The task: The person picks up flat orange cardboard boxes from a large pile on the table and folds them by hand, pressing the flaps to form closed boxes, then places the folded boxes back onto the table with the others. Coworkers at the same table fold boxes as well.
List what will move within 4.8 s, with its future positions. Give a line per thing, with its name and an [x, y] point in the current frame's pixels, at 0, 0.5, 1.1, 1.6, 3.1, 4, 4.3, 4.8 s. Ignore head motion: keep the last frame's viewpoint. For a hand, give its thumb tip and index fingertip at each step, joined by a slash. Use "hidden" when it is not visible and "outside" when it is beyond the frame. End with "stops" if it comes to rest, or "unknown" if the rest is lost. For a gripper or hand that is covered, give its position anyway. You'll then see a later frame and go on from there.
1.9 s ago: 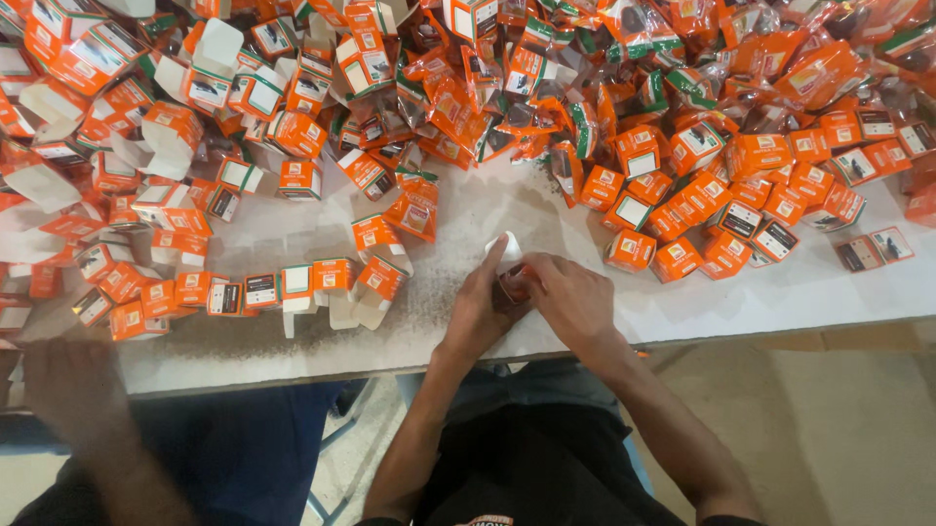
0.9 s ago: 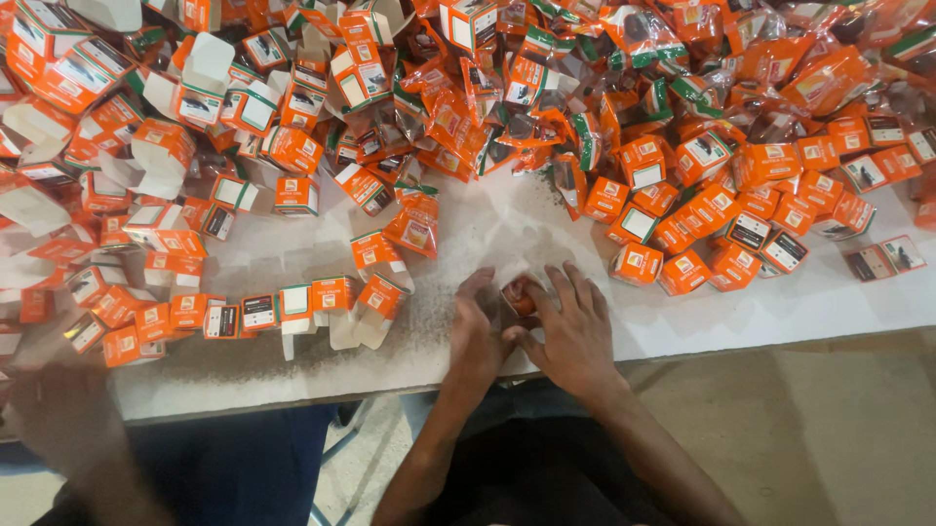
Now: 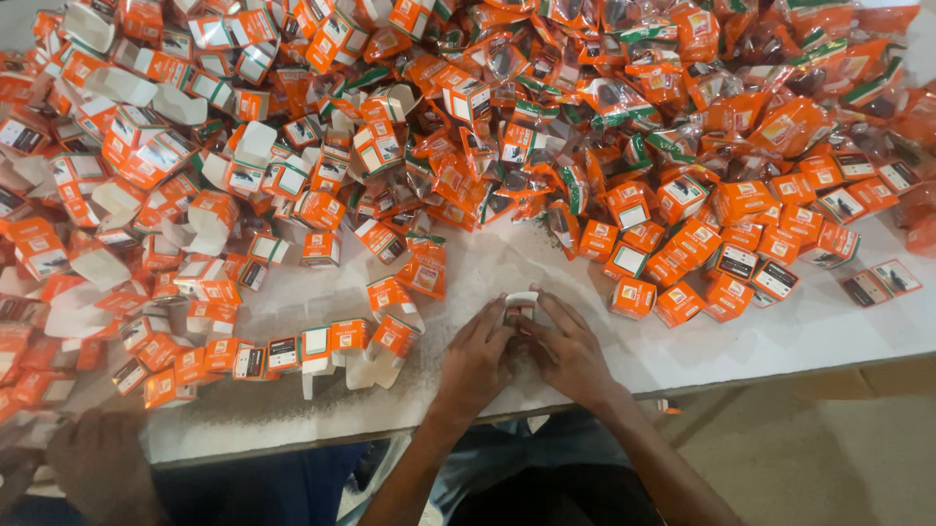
small orange cardboard box: [519, 311] [514, 342] [510, 341] [514, 345] [587, 271] stops
small orange cardboard box: [392, 338] [392, 338] [392, 338] [392, 338] [476, 331] [526, 347] [525, 339] [525, 331]
orange plastic packet: [424, 269] [424, 269] [424, 269] [424, 269] [574, 304] [558, 359] [552, 349] [536, 328]
left hand: [512, 349]/[513, 327] [498, 363]/[504, 348] [511, 366]/[509, 353] [519, 382]/[509, 364] [486, 360]/[458, 325] [534, 379]/[520, 329] [533, 377]/[521, 322] [533, 365]/[510, 321]
right hand: [535, 346]/[519, 317] [532, 355]/[520, 326] [526, 358]/[517, 339] [532, 372]/[519, 354] [566, 320]/[571, 299] [563, 395]/[547, 340] [561, 361]/[544, 331] [540, 347]/[541, 320]

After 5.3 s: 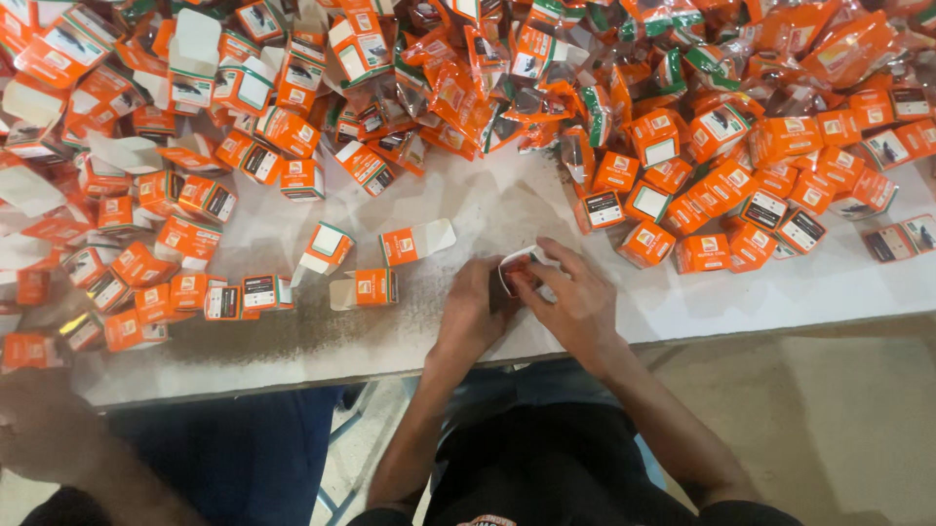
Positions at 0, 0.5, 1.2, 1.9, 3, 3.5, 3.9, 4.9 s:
small orange cardboard box: [519, 275] [519, 268] [511, 268] [513, 263] [543, 242] [540, 242] [538, 244] [528, 235]
left hand: [520, 298]/[499, 259] [522, 299]/[500, 250] [515, 295]/[504, 262] [515, 291]/[513, 258] [542, 278]/[537, 242] [546, 271]/[532, 246] [543, 274]/[532, 244] [530, 269]/[529, 238]
right hand: [522, 277]/[530, 263] [524, 289]/[526, 262] [520, 282]/[516, 273] [522, 289]/[521, 253] [575, 496]/[579, 505] [571, 503]/[587, 501] [579, 495]/[586, 502] [659, 482]/[629, 466]

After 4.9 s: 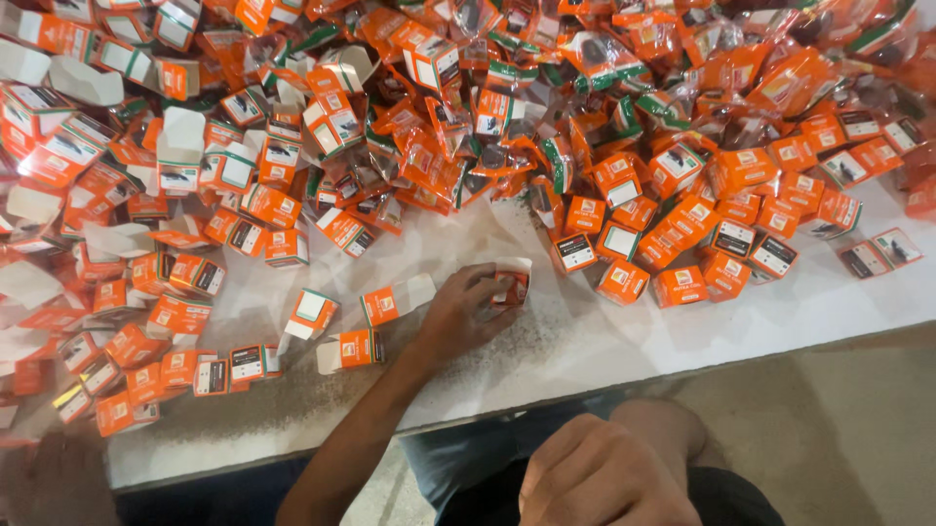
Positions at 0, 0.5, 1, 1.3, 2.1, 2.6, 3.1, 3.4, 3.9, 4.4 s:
small orange cardboard box: [509, 283] [511, 282] [512, 275] [511, 282] [507, 292] [508, 291] [542, 302] [599, 278] [710, 231] [710, 231]
small orange cardboard box: [385, 304] [385, 304] [385, 304] [385, 304] [385, 304] [385, 304] [393, 296] [399, 291] [465, 333] [493, 299]
orange plastic packet: hidden hidden hidden hidden hidden hidden hidden hidden [426, 189] [547, 344]
left hand: [515, 316]/[511, 285] [515, 310]/[510, 275] [507, 311]/[507, 274] [505, 314]/[509, 272] [503, 321]/[504, 303] [509, 326]/[502, 307] [437, 325]/[434, 282] [392, 313]/[375, 270] [475, 362]/[446, 312] [510, 322]/[492, 279]
right hand: outside [526, 305]/[528, 279] [523, 307]/[517, 277] [524, 312]/[518, 278] [521, 311]/[515, 286] [523, 309]/[514, 294] [550, 320]/[547, 309] [573, 266]/[575, 241] [437, 204]/[420, 183] [554, 356]/[560, 328]

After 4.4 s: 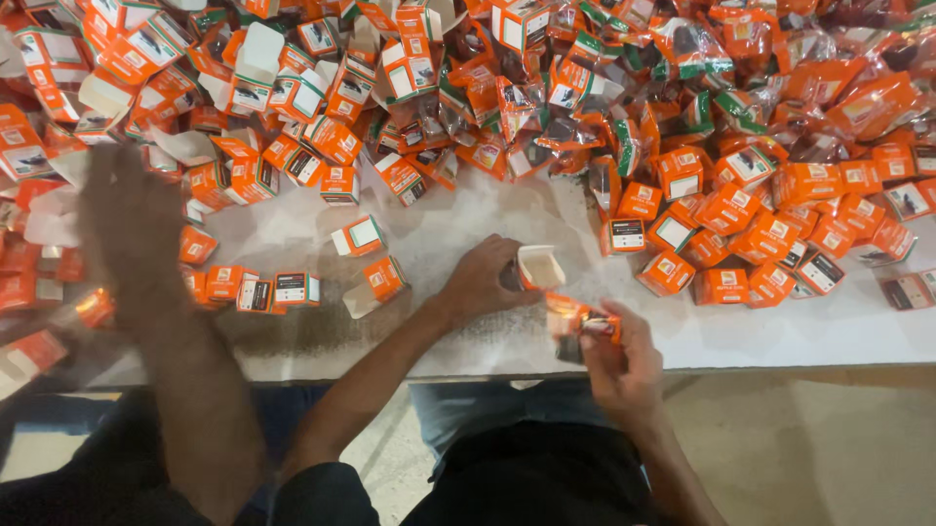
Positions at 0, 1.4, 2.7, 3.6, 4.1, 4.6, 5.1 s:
small orange cardboard box: [535, 270] [548, 286] [539, 254] [530, 254] [523, 250] [524, 244] [566, 203]
orange plastic packet: [579, 323] [543, 291] hidden hidden hidden hidden hidden
left hand: [543, 296]/[532, 252] [542, 321]/[540, 272] [526, 285]/[537, 250] [516, 275]/[519, 252] [515, 273]/[518, 254] [521, 278]/[516, 259] [412, 292]/[378, 259]
right hand: [584, 335]/[595, 310] [551, 295]/[555, 290] [539, 292]/[549, 252] [539, 274]/[553, 267] [536, 273]/[533, 248] [541, 279]/[530, 254] [472, 264]/[467, 221]

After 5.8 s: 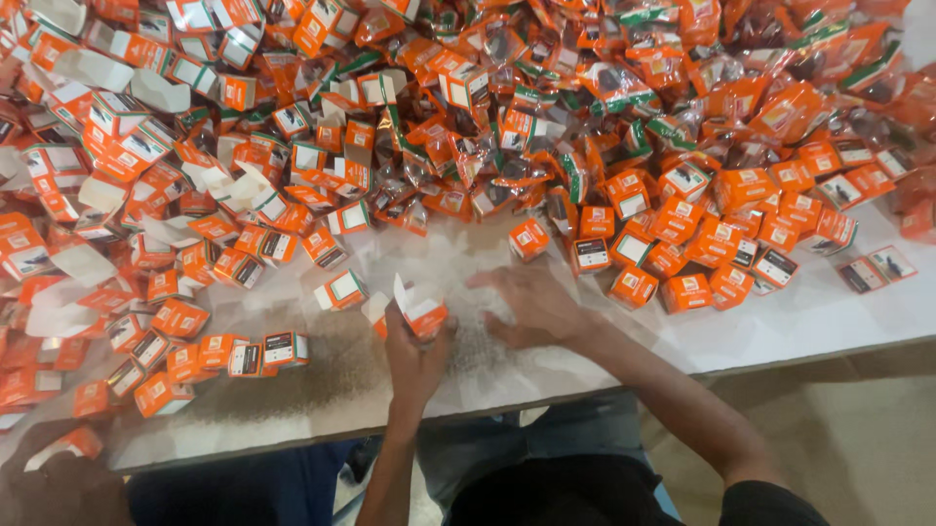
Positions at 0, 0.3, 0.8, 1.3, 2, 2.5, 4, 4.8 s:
small orange cardboard box: [424, 314] [498, 352] [491, 249] [503, 265] [509, 274] [497, 256] [463, 257] [463, 258]
small orange cardboard box: [380, 317] [342, 303] stops
orange plastic packet: hidden [461, 164] [532, 224] [523, 237] [507, 272] hidden hidden hidden
left hand: [451, 320]/[417, 286] [508, 370]/[489, 321] [493, 280]/[482, 246] [504, 294]/[488, 252] [510, 319]/[500, 267] [503, 297]/[487, 251] [458, 277]/[452, 247] [460, 285]/[458, 268]
right hand: [481, 316]/[470, 278] [469, 175]/[454, 130] [538, 237]/[561, 195] [549, 248]/[544, 222] [506, 290]/[521, 268] [486, 294]/[492, 256] [479, 268]/[480, 260] [476, 273]/[468, 259]

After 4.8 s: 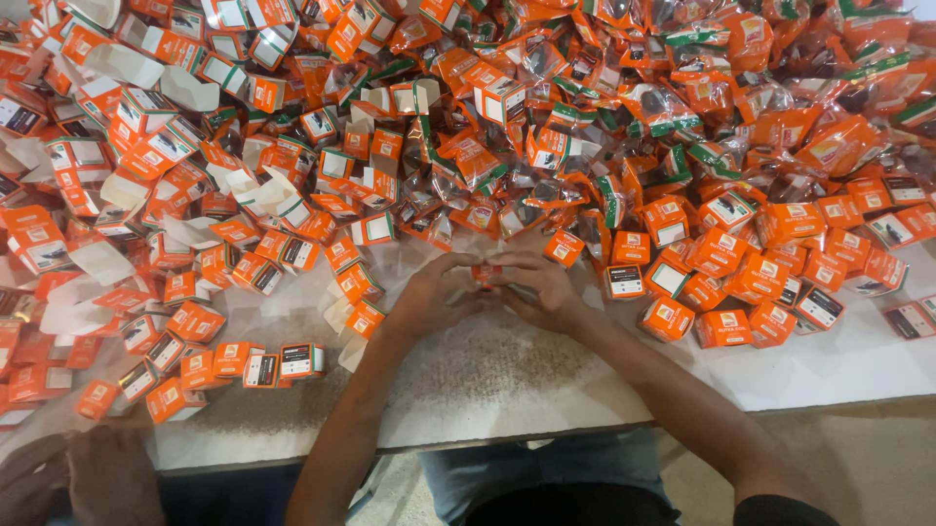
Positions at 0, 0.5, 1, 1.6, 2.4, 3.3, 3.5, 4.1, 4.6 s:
small orange cardboard box: [486, 276] [488, 268] [667, 169] stops
small orange cardboard box: [371, 229] [371, 229] [371, 229] [383, 245] [474, 256] [487, 281] [506, 289] [504, 293] [497, 281]
orange plastic packet: hidden hidden hidden [471, 268] [535, 254] [539, 314] [535, 273] [505, 295] hidden
left hand: [480, 303]/[480, 286] [481, 305]/[482, 285] [382, 248]/[360, 203] [408, 248]/[384, 217] [473, 283]/[460, 254] [499, 306]/[485, 258] [522, 321]/[512, 270] [519, 315]/[510, 266] [515, 308]/[506, 261]
right hand: [497, 292]/[491, 278] [500, 300]/[490, 281] [564, 212]/[575, 182] [493, 291]/[468, 267] [542, 265]/[540, 244] [530, 287]/[524, 296] [539, 294]/[533, 261] [494, 307]/[505, 276] [505, 293]/[507, 279]

